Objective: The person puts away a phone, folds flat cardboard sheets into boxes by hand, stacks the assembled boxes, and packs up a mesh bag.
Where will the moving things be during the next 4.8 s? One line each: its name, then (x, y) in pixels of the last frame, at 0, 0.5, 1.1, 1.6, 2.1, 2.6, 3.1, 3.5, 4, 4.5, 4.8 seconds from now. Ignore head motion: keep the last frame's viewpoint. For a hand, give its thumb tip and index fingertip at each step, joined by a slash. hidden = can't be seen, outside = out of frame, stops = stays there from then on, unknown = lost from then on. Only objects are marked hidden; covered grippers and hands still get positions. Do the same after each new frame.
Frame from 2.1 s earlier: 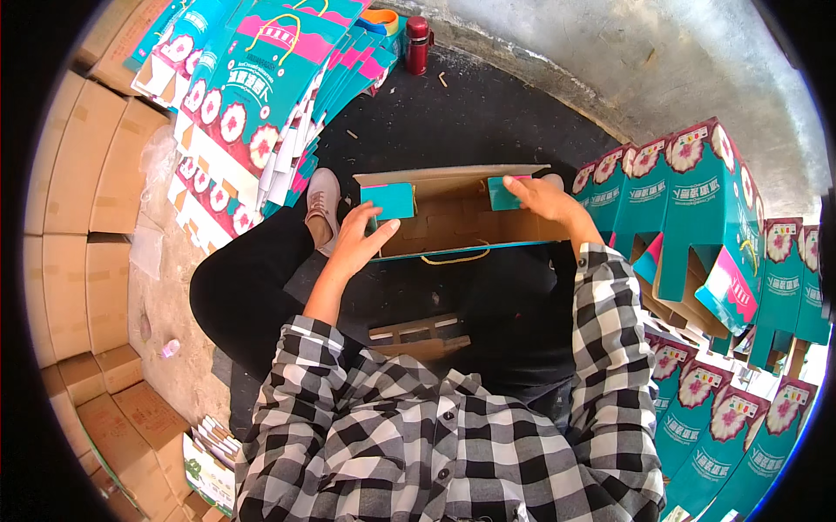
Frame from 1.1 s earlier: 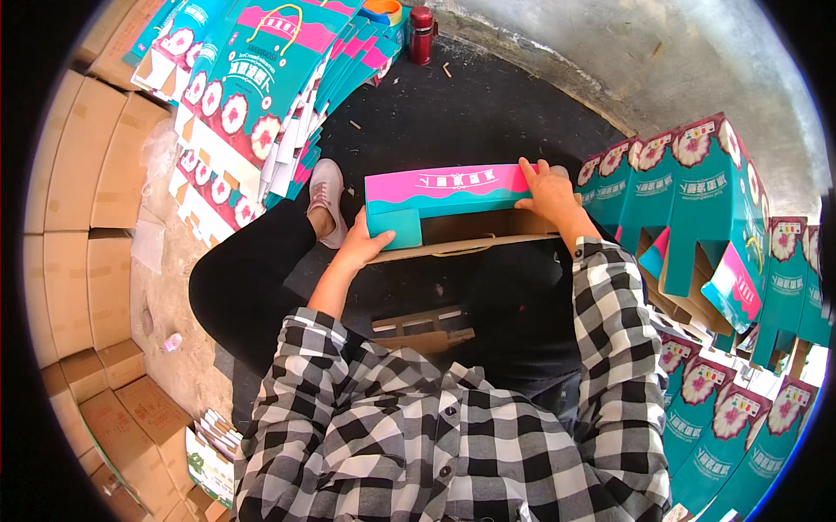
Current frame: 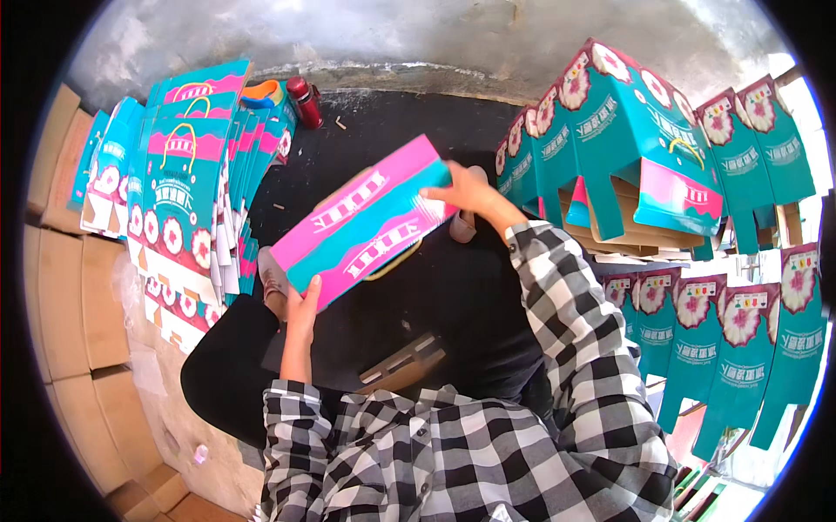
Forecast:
teal and pink gift box: (366, 222) (668, 98) (674, 104) (682, 109) stops
teal and pink gift box: (174, 209) (174, 209) (174, 209) (174, 209) (187, 232) (164, 221) (190, 181) (347, 191) (341, 209) (384, 225) (377, 229)
left hand: (326, 272)/(316, 266) (593, 147)/(566, 66) (604, 194)/(621, 124) (208, 287)/(211, 281) (221, 268)/(233, 262) (165, 273)/(177, 263) (158, 276)/(157, 266) (249, 236)/(254, 220) (301, 243)/(253, 192) (401, 319)/(344, 228) (373, 275)/(336, 230)
right hand: (432, 194)/(442, 168) (747, 195)/(747, 183) (735, 224)/(743, 224) (539, 202)/(524, 176) (434, 240)/(424, 231) (436, 241)/(428, 233) (460, 207)/(454, 194) (491, 154)/(521, 108) (415, 185)/(423, 194) (428, 169)/(412, 177) (400, 193)/(393, 202)

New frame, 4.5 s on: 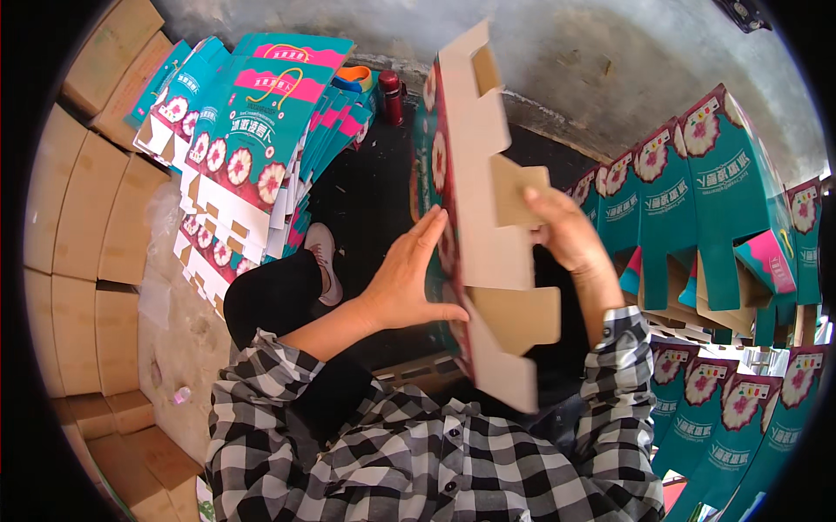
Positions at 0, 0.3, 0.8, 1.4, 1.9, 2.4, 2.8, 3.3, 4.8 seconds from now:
teal and pink gift box: (477, 222) (461, 225) (472, 217) (471, 244) (470, 237) (442, 241) (405, 228) (401, 235) (445, 268)
left hand: (461, 311)/(441, 213) (444, 265)/(426, 213) (412, 297)/(422, 257) (434, 333)/(444, 284) (449, 312)/(446, 282) (426, 327)/(430, 304) (382, 279)/(370, 253) (372, 284)/(348, 257) (379, 284)/(374, 270)
right hand: (530, 186)/(509, 189) (489, 199)/(477, 206) (524, 164)/(532, 155) (517, 145)/(529, 146) (499, 185)/(501, 175) (510, 191)/(524, 204) (469, 237)/(458, 207) (462, 232)/(461, 209) (504, 213)/(504, 213)

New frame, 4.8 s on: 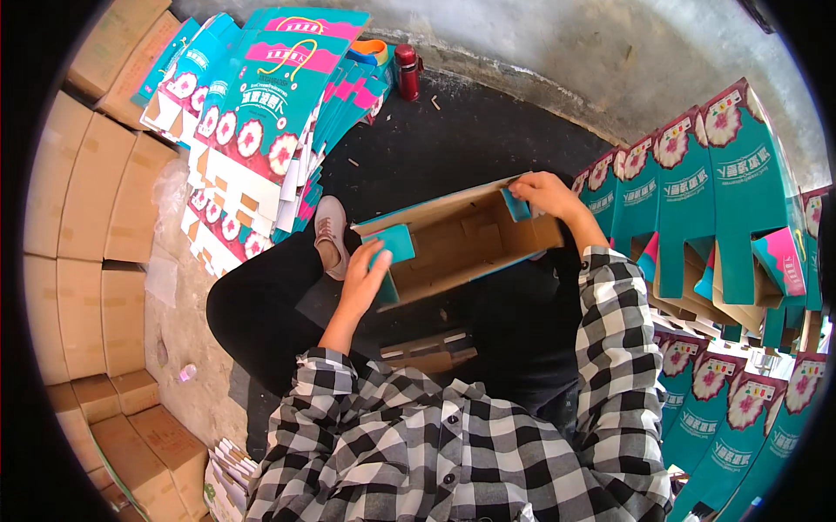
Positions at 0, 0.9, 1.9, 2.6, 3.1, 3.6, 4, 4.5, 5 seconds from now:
teal and pink gift box: (455, 241) (447, 241) (451, 243) (447, 236) (445, 227) (566, 102) (794, 194) (780, 224) (775, 230)
left hand: (385, 256)/(381, 243) (357, 255)/(372, 243) (394, 272)/(370, 246) (392, 266)/(371, 243) (387, 246)/(381, 248) (405, 181)/(397, 158) (767, 162)/(777, 116) (792, 212)/(808, 149) (608, 236)/(633, 188)
right hand: (516, 187)/(516, 187) (505, 224)/(504, 180) (531, 218)/(541, 217) (511, 251)/(520, 235) (501, 217)/(519, 200) (673, 181)/(722, 138) (822, 293)/(823, 284) (792, 282)/(794, 290) (649, 204)/(650, 184)

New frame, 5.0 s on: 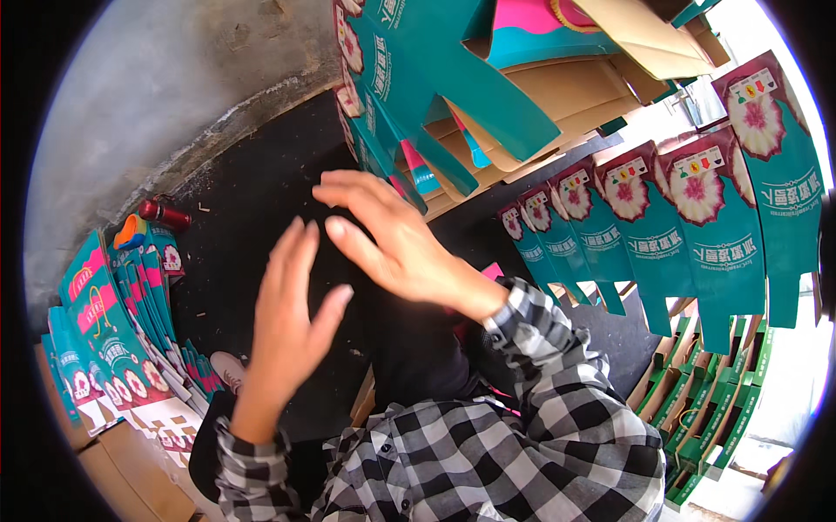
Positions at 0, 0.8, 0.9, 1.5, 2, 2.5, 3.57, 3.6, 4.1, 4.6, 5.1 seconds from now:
teal and pink gift box: (451, 85) (477, 76) (478, 72) (576, 23) (583, 25) (645, 21) (607, 38) stops
teal and pink gift box: (555, 26) (593, 22) (602, 12) outside hidden hidden hidden hidden (681, 17) stops
teal and pink gift box: (115, 359) (115, 359) (115, 359) (115, 359) (115, 359) (115, 359) (115, 359) (115, 359) (115, 359) (150, 391) (140, 400)
stack of assembled teal gift boxes: (388, 144) (381, 129) (381, 132) (432, 131) (436, 140) (511, 117) stops
left hand: (342, 291)/(313, 228) (410, 352)/(362, 290) (412, 356)/(363, 295) (432, 375)/(381, 310) (444, 384)/(403, 320) (452, 392)/(424, 331) (462, 399)/(428, 336) (463, 399)/(429, 338) (203, 359)/(204, 352) (198, 399)/(203, 383) (169, 426)/(170, 406)
right hand: (336, 229)/(329, 193) (345, 174)/(356, 173) (344, 177)/(357, 174) (366, 173)/(380, 174) (387, 163)/(391, 174) (456, 128)/(457, 141) (381, 184)/(379, 183) (368, 199)/(365, 195) (326, 386)/(289, 373) (340, 377)/(320, 365) (343, 365)/(326, 354)

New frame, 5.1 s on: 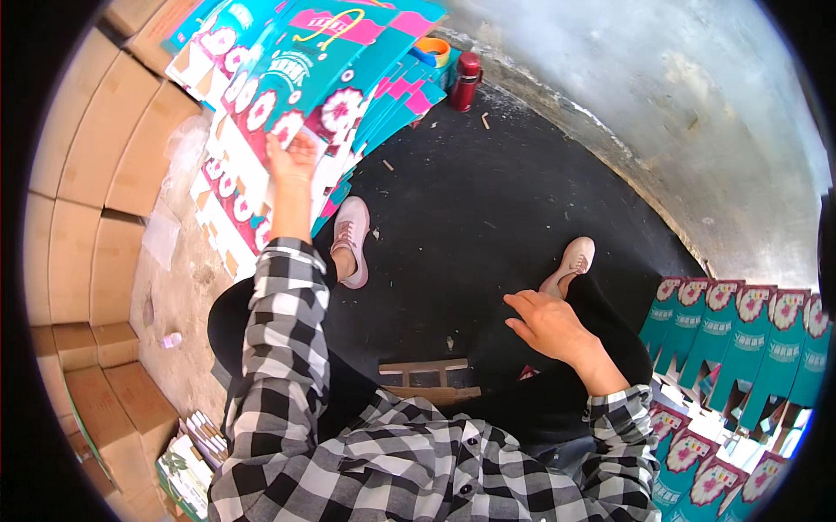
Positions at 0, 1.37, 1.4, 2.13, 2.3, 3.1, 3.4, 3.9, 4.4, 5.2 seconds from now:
teal and pink gift box: (281, 89) (608, 224) (618, 229) (580, 243) (565, 256) (586, 279) (580, 279) (571, 273) (542, 254) (511, 222)
left hand: (263, 135)/(291, 129) (534, 272)/(532, 196) (542, 291)/(541, 214) (468, 279)/(478, 240) (469, 303)/(490, 266) (512, 352)/(534, 306) (507, 352)/(525, 309) (519, 331)/(538, 309) (474, 315)/(493, 294) (459, 260)/(455, 230)
right hand: (513, 322)/(513, 300) (628, 219)/(610, 227) (635, 213)/(614, 220) (618, 194)/(606, 205) (608, 197)/(604, 205) (616, 208)/(621, 186) (615, 201)/(617, 165) (604, 211)/(588, 187) (599, 229)/(590, 220) (545, 241)/(540, 215)

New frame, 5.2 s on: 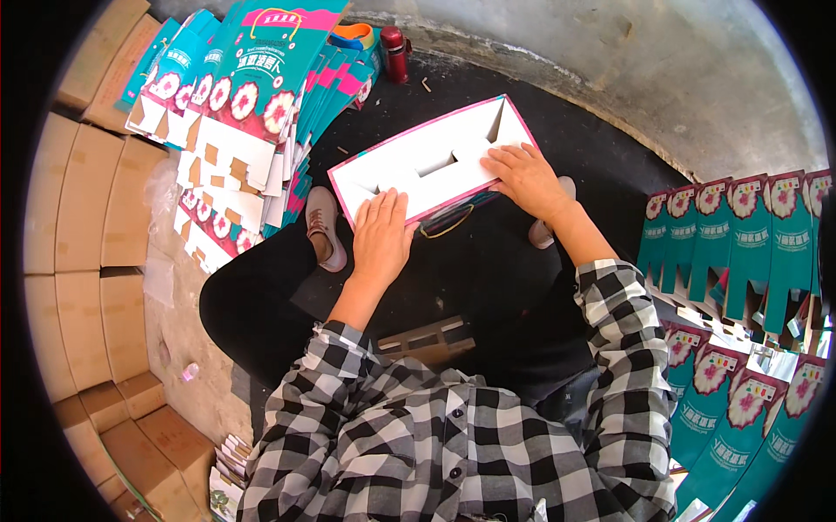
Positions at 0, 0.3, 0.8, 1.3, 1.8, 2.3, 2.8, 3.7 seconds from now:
teal and pink gift box: (434, 167) (433, 171) (447, 176) (445, 199) (448, 187) (447, 208) (451, 207) (453, 214)
left hand: (413, 224)/(401, 196) (412, 228)/(402, 200) (321, 178)/(348, 182) (331, 208)/(348, 202) (327, 208)/(347, 197) (376, 215)/(370, 207) (362, 213)/(360, 200) (386, 240)/(369, 210)
right hand: (498, 184)/(485, 159) (496, 189)/(486, 166) (557, 134)/(548, 137) (560, 144)/(532, 151) (553, 162)/(536, 175) (505, 189)/(513, 189) (514, 153)/(518, 160) (517, 191)/(532, 159)

